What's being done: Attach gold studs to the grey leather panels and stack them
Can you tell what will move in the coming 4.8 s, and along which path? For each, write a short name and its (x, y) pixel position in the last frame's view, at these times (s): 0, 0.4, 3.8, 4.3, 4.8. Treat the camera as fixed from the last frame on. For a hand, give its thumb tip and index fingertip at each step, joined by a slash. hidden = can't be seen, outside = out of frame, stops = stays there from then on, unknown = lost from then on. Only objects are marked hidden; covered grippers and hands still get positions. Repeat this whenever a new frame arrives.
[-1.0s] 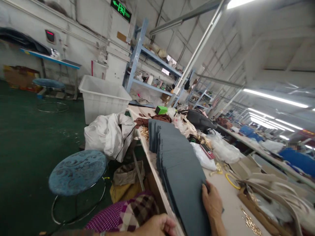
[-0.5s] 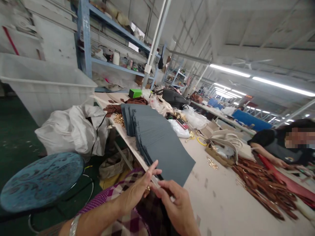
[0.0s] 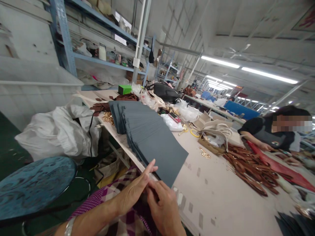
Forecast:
grey leather panel: (165, 156) (165, 156) (179, 156) (188, 170) (190, 168)
left hand: (146, 173)/(153, 162) (150, 164)/(156, 158) (165, 170)/(177, 162) unknown
right hand: (152, 189)/(143, 183) (152, 182)/(145, 176) unknown

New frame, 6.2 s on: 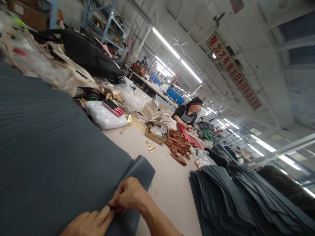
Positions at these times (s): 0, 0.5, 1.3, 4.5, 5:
grey leather panel: (130, 197) (129, 198) (184, 201) stops
small gold stud: (111, 206) (109, 195) (185, 215) stops
right hand: (110, 206)/(113, 205) (144, 195)/(153, 177) outside/(119, 235) (149, 161)/(145, 158) (145, 149)/(146, 147)

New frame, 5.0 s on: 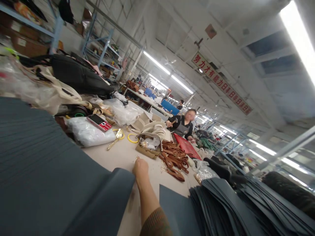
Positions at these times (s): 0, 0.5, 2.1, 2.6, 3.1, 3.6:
grey leather panel: hidden (99, 232) (91, 234) (144, 223) (179, 219) (179, 219)
small gold stud: hidden (123, 183) outside (142, 233) outside hidden
right hand: (135, 166)/(136, 164) (124, 183)/(123, 186) (84, 235)/(93, 222) (167, 219)/(169, 193) outside outside

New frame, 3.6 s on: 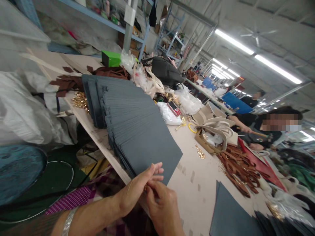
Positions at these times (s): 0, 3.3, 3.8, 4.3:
grey leather panel: (155, 152) hidden hidden (177, 187)
right hand: (151, 188)/(142, 185) (206, 159)/(202, 157) unknown

